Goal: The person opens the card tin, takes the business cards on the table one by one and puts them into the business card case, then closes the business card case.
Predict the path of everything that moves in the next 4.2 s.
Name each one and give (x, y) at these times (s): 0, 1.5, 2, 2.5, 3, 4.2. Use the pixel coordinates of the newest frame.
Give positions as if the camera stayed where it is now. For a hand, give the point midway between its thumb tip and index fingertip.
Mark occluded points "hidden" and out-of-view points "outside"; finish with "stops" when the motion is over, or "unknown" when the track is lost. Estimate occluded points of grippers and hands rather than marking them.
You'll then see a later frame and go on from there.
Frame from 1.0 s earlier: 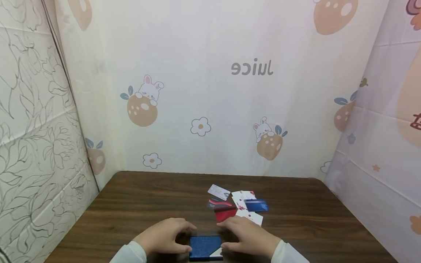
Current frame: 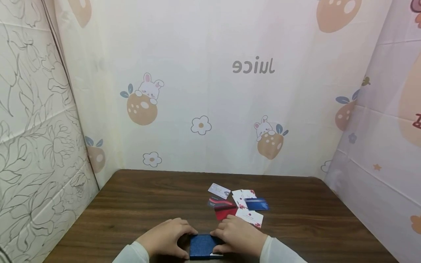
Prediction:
right hand: (218, 246) (218, 247) (218, 246) (217, 246) (219, 241) (222, 229)

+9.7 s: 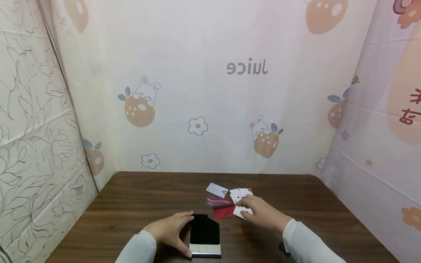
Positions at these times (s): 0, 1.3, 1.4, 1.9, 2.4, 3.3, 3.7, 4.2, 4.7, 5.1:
right hand: (245, 211) (259, 205) (259, 204) (259, 204) (259, 203) (259, 202) (260, 201) (260, 197) (258, 194) (254, 193)

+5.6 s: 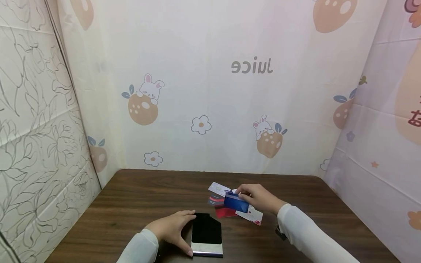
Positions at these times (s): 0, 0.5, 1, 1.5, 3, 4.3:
glossy blue card: (236, 202) (226, 209) (217, 218) (211, 226) (205, 235) (205, 237)
right hand: (244, 197) (234, 202) (224, 212) (217, 220) (211, 232) (211, 237)

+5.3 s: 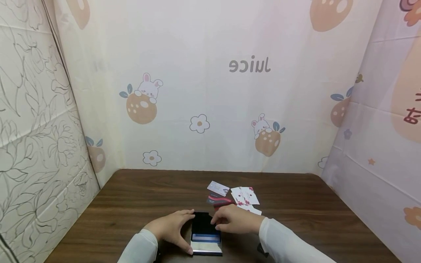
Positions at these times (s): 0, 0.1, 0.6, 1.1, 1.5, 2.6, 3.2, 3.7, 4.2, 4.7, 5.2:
right hand: (220, 228) (222, 225) (236, 208) (247, 202) (255, 198) (259, 202) (259, 200) (258, 202) (258, 197) (259, 196) (259, 191)

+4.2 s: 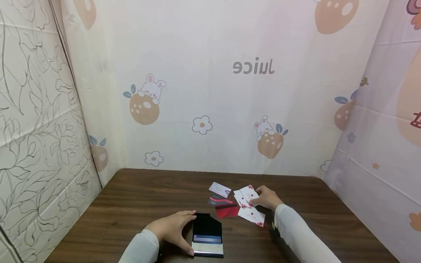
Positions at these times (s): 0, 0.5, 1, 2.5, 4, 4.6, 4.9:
blue and silver business card case: (208, 238) hidden hidden hidden (209, 241) (209, 245) (209, 247)
white business card with red flowers: (251, 195) (250, 195) (249, 194) (230, 196) (211, 224) (209, 231) (209, 234)
right hand: (260, 200) (261, 198) (262, 193) (241, 194) (220, 218) (217, 226) (217, 228)

